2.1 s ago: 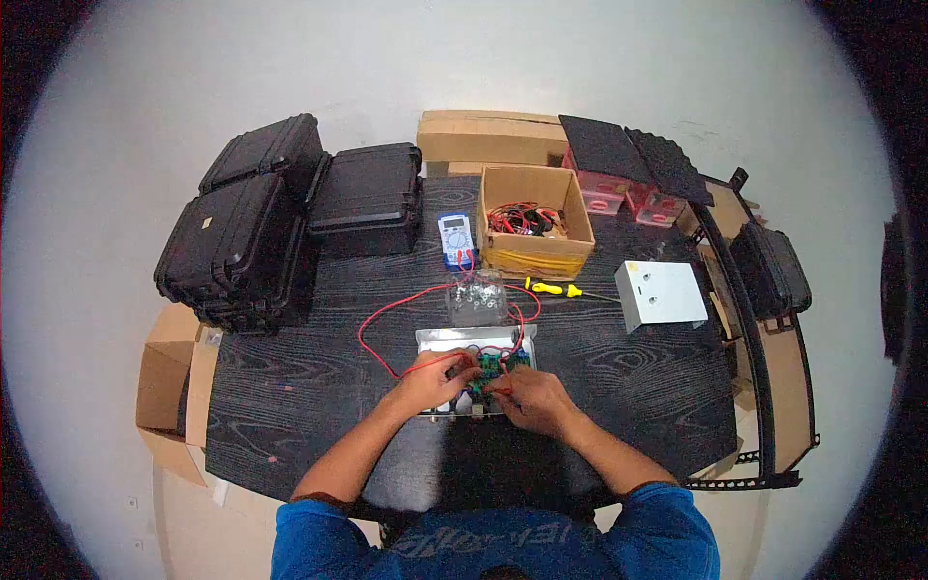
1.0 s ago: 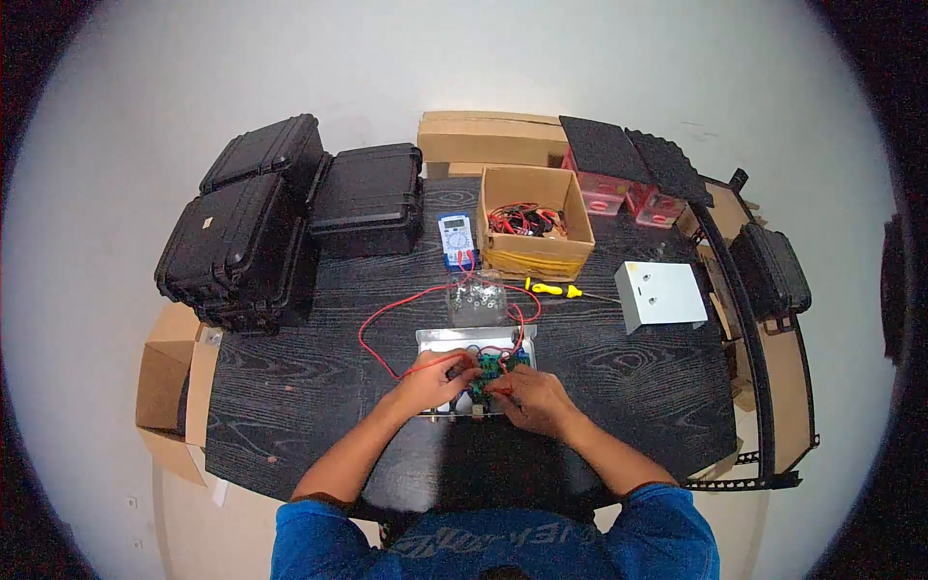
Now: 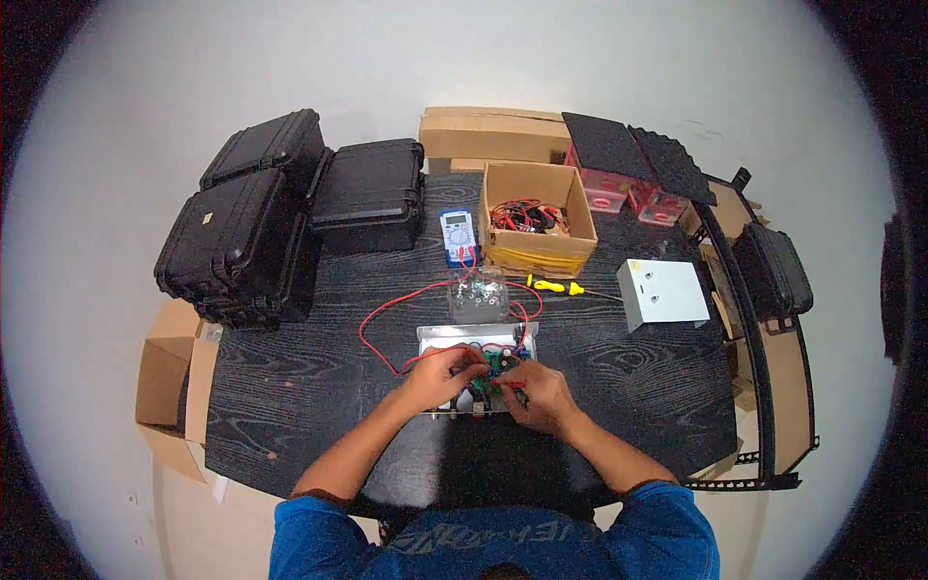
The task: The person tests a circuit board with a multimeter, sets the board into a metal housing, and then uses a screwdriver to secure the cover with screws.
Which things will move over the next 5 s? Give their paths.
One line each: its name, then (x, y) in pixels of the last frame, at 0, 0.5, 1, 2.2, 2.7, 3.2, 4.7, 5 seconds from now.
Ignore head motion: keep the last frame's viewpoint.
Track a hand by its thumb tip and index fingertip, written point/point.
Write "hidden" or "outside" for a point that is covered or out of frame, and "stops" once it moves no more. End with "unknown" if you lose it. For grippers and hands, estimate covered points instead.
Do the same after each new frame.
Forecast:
right hand: (504, 391)/(502, 380) (502, 391)/(502, 380) (520, 374)/(519, 368) (515, 397)/(509, 384) (513, 401)/(506, 387) stops

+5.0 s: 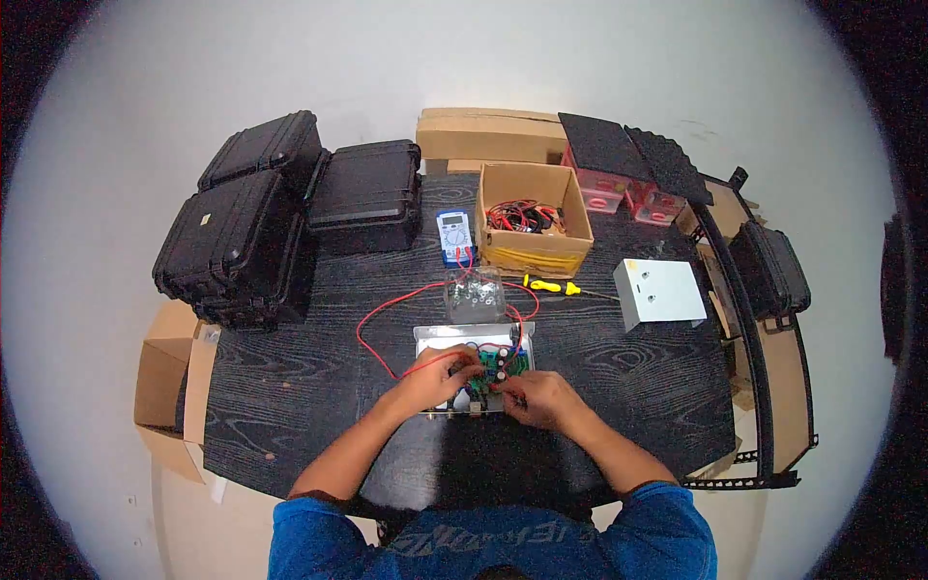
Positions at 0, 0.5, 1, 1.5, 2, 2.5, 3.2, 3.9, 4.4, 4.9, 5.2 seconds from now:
right hand: (506, 402)/(500, 386) (506, 401)/(502, 386) (507, 401)/(501, 385) (508, 401)/(501, 385) (506, 401)/(501, 385) (506, 401)/(501, 385) (505, 379)/(504, 368) (500, 383)/(493, 370) stops

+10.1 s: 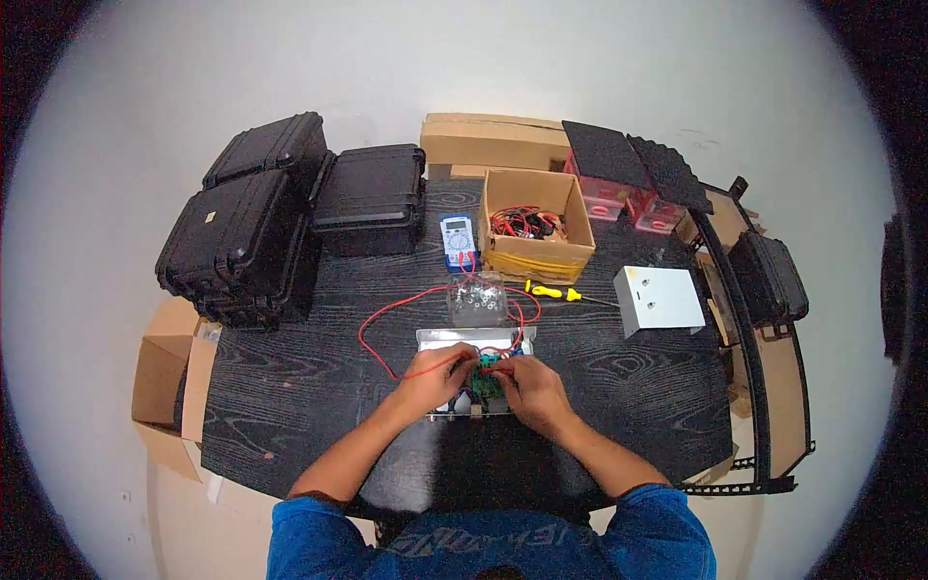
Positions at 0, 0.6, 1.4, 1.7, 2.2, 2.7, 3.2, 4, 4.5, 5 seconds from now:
red multimeter probe: (457, 357) (414, 308) (408, 318) (414, 316) (407, 323) stops
red multimeter probe: (499, 373) (567, 306) (548, 307) (533, 301) stops
metal housing with circuit board: (476, 376) (476, 376) (476, 376) (476, 376) (479, 375) (488, 386) (488, 382) (487, 381) (485, 390) (497, 417)
white metal cover: (660, 299) (660, 299) (660, 299) (660, 299) (660, 299) (660, 299) (659, 298) (659, 299) (611, 317) (500, 377)
left hand: (471, 364)/(473, 355) (421, 314)/(425, 292) (405, 320)/(410, 309) (406, 322)/(415, 311) (432, 333)/(431, 329) (444, 344)/(443, 339) (443, 343)/(444, 339) (443, 343)/(444, 339) (461, 358)/(450, 312) (455, 371)/(436, 342)
right hand: (499, 376)/(496, 368) (570, 311)/(561, 306) (553, 321)/(550, 302) (549, 325)/(541, 305) (538, 337)/(533, 322) (543, 341)/(542, 338) (672, 290)/(675, 277) (665, 338)/(644, 266) (609, 375)/(588, 269) (506, 411)/(464, 325)

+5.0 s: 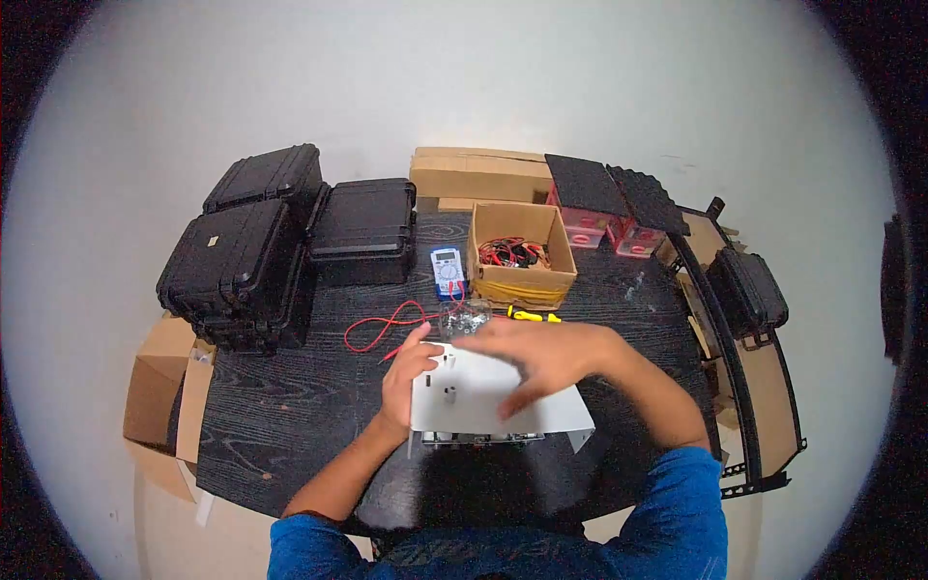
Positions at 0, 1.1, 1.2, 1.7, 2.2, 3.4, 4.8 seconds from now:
white metal cover: (493, 391) (485, 371) (484, 375) (483, 386) (482, 393) (483, 394) (482, 402)
left hand: (450, 390)/(433, 363) (425, 377)/(428, 348) (425, 383)/(430, 351) (429, 402)/(431, 359) (434, 404)/(431, 364) (423, 441)/(421, 357) (424, 456)/(419, 356)
right hand: (500, 421)/(458, 346) (538, 385)/(540, 351) (537, 389)/(538, 355) (529, 399)/(535, 362) (530, 390)/(534, 366) (546, 448)/(535, 361) (547, 449)/(526, 375)

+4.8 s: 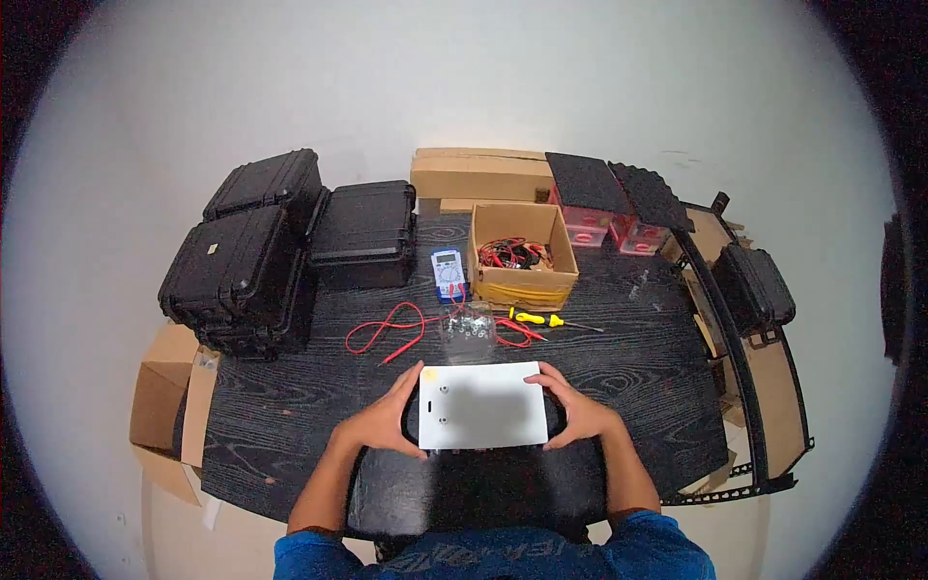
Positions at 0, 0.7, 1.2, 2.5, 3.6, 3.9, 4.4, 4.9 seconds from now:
metal housing with circuit board: (483, 438) (503, 437) (501, 396) (453, 428) hidden hidden hidden hidden
white metal cover: (483, 406) (486, 405) (513, 370) (487, 370) stops
left hand: (425, 461)/(418, 361) (495, 454)/(512, 367) (487, 434)/(478, 323) (478, 443)/(493, 351) (489, 438)/(516, 385) (483, 428)/(518, 379) stops
right hand: (549, 453)/(527, 379) (548, 454)/(530, 371) (534, 436)/(538, 351) (452, 330)/(455, 328) (509, 429)/(502, 417) (504, 431)/(497, 419) stops

